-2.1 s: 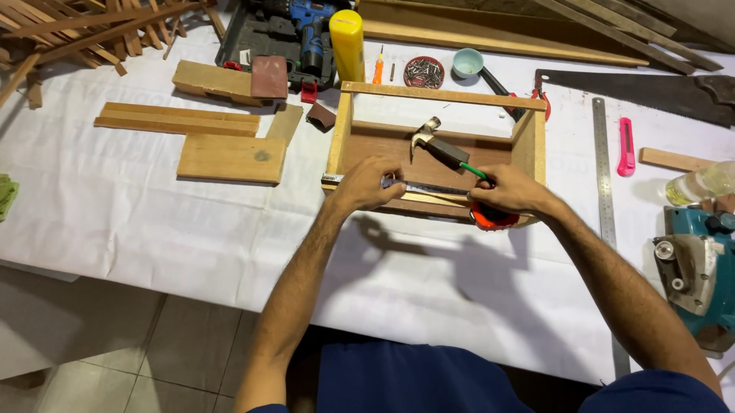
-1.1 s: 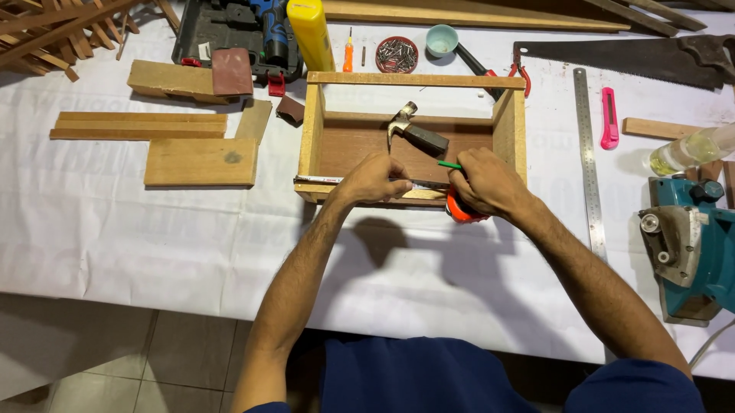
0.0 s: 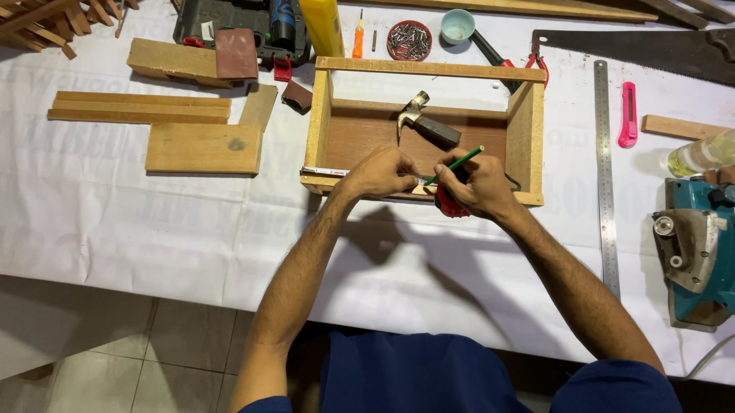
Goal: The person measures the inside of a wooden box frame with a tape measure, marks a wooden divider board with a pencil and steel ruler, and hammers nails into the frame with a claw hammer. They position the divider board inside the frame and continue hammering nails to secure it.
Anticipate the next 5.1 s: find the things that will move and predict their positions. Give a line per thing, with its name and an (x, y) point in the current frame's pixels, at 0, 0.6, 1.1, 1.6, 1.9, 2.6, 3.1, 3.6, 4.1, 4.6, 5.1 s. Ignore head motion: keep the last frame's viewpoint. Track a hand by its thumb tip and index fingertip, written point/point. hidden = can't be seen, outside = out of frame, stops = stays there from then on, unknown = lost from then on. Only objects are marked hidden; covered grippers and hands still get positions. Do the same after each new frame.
orange tape measure: (452, 203) (452, 204) (453, 203) (453, 204) (455, 199) (416, 154) (306, 117) (252, 140) (257, 126) (358, 40) (444, 63)
green pencil: (454, 165) (451, 167) (451, 166) (450, 168) (471, 168) (437, 135) (325, 100) (265, 123) (276, 102) (385, 14) (468, 26)
left hand: (413, 182)/(416, 179) (415, 182)/(417, 178) (414, 184)/(416, 179) (413, 183)/(416, 178) (415, 182)/(417, 179) (390, 148)/(399, 142) (292, 109)/(303, 97) (253, 137)/(254, 121) (259, 120)/(262, 108) (344, 53)/(338, 23) (415, 72)/(421, 57)
right hand: (441, 168)/(442, 169) (438, 171)/(437, 173) (437, 167)/(436, 170) (436, 169)/(435, 172) (454, 184)/(459, 178) (410, 186)/(437, 150) (304, 142)/(324, 114) (254, 164)/(256, 138) (261, 152)/(265, 118) (344, 67)/(372, 33) (436, 83)/(455, 51)

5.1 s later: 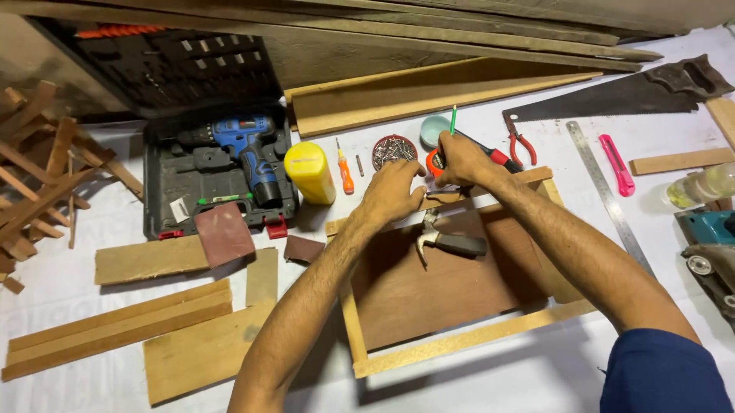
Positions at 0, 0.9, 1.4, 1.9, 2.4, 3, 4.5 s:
green pencil: (452, 127) (588, 139) (626, 218) (636, 215) (576, 172) (465, 143) (429, 151)
long steel ruler: (620, 224) (620, 224) (609, 241) (622, 272) (551, 230) (430, 268) (425, 251)
left hand: (422, 189)/(421, 172) (527, 209)/(523, 200) (598, 237)/(597, 229) (600, 242)/(599, 233) (540, 236)/(526, 224) (427, 248)/(425, 245) (433, 264)/(426, 258)
right hand: (436, 185)/(445, 150) (569, 172)/(565, 168) (599, 243)/(609, 233) (613, 240)/(616, 231) (547, 188)/(538, 178) (441, 173)/(440, 172) (417, 184)/(416, 183)

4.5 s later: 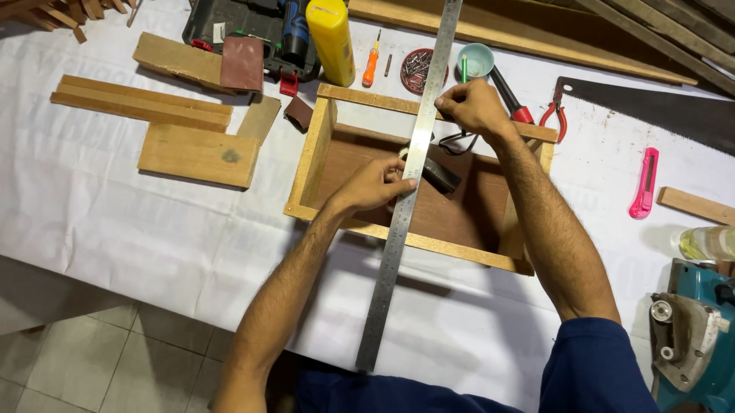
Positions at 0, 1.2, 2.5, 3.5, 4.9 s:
green pencil: (464, 76) (469, 81) (458, 237) (451, 244) (503, 206)
long steel ruler: (415, 170) (409, 178) (411, 188) (412, 184) (474, 215)
left hand: (412, 179)/(411, 175) (407, 210)/(405, 163) (399, 234)/(412, 170) (402, 234)/(413, 168) (468, 245)/(481, 172)
right hand: (437, 105)/(439, 107) (432, 106)/(442, 97) (449, 219)/(434, 230) (447, 224)/(433, 233) (474, 183)/(472, 174)

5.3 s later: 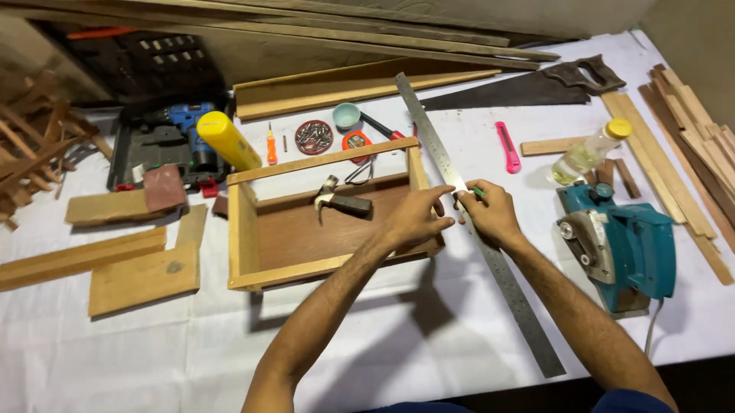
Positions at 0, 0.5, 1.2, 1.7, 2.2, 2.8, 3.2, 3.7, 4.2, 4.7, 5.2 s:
green pencil: (479, 194) (511, 229) (501, 200) (482, 147) (474, 153) (464, 161) stops
long steel ruler: (471, 212) (499, 228) (492, 221) (491, 222) (460, 209) stops
wide wooden divider board with a knot: (144, 280) (144, 280) (144, 280) (144, 280) (144, 280) (144, 280) (139, 273) (135, 260) (144, 214) (194, 185) (260, 206)
left hand: (454, 223)/(451, 182) (484, 229)/(495, 201) (473, 223)/(476, 207) (440, 180)/(443, 166) (393, 180)/(393, 165) (195, 231)/(194, 219) (137, 276)/(134, 264) (111, 274)/(94, 268) (143, 226)/(140, 224) (169, 193)/(175, 196) (237, 207)/(241, 200)
right hand: (461, 193)/(460, 192) (493, 232)/(504, 227) (493, 218)/(499, 187) (456, 182)/(475, 155) (417, 160)/(419, 138) (217, 236)/(206, 223) (190, 288)/(155, 251) (172, 287)/(141, 242) (150, 250)/(165, 191) (195, 204)/(212, 175) (334, 207)/(330, 188)

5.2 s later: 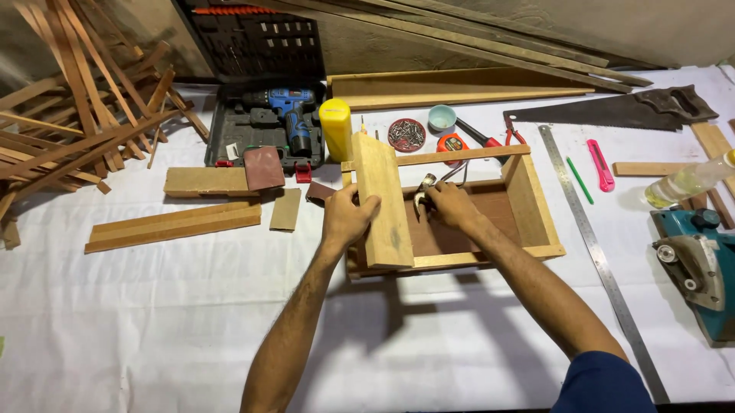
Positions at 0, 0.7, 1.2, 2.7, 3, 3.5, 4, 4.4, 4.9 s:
wide wooden divider board with a knot: (382, 201) (400, 219) (418, 208) (425, 213) (428, 219) stops
claw hammer with black handle: (434, 200) (462, 194) (478, 190) (463, 152) (458, 152) stops
left hand: (376, 198)/(371, 193) (387, 206)/(389, 213) (416, 196)/(408, 198) (429, 176)/(422, 149) (431, 176)/(423, 155) (431, 173)/(424, 159) stops
right hand: (429, 211)/(428, 193) (450, 189)/(446, 187) (463, 194)/(464, 187) (450, 158)/(457, 148) (444, 163)/(453, 151) stops

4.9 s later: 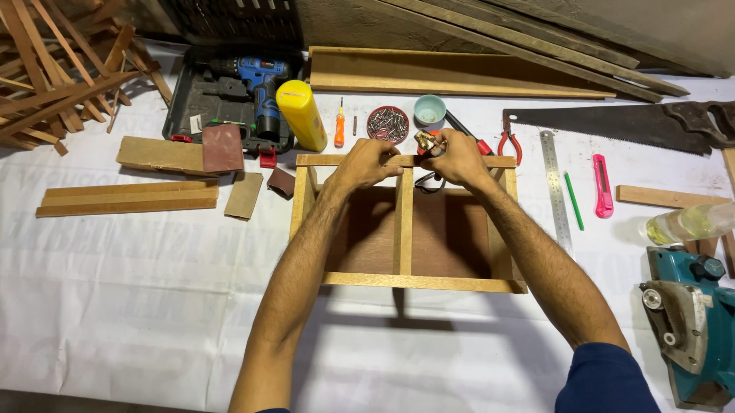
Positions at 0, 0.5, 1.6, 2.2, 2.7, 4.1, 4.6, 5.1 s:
claw hammer with black handle: (435, 150) (435, 150) (441, 150) (441, 149) (441, 149) (440, 150) (431, 146) (327, 180)
left hand: (401, 173)/(396, 157) (402, 178)/(406, 152) (405, 182)/(403, 154) (406, 168)/(406, 156) (406, 166)/(406, 155) (404, 164)/(406, 153) (392, 163)/(388, 140) (300, 188)/(302, 174)
right hand: (423, 165)/(433, 152) (423, 165)/(430, 153) (428, 165)/(435, 153) (427, 165)/(435, 153) (428, 165)/(435, 153) (425, 166)/(436, 152) (410, 153)/(424, 144) (308, 184)/(316, 180)

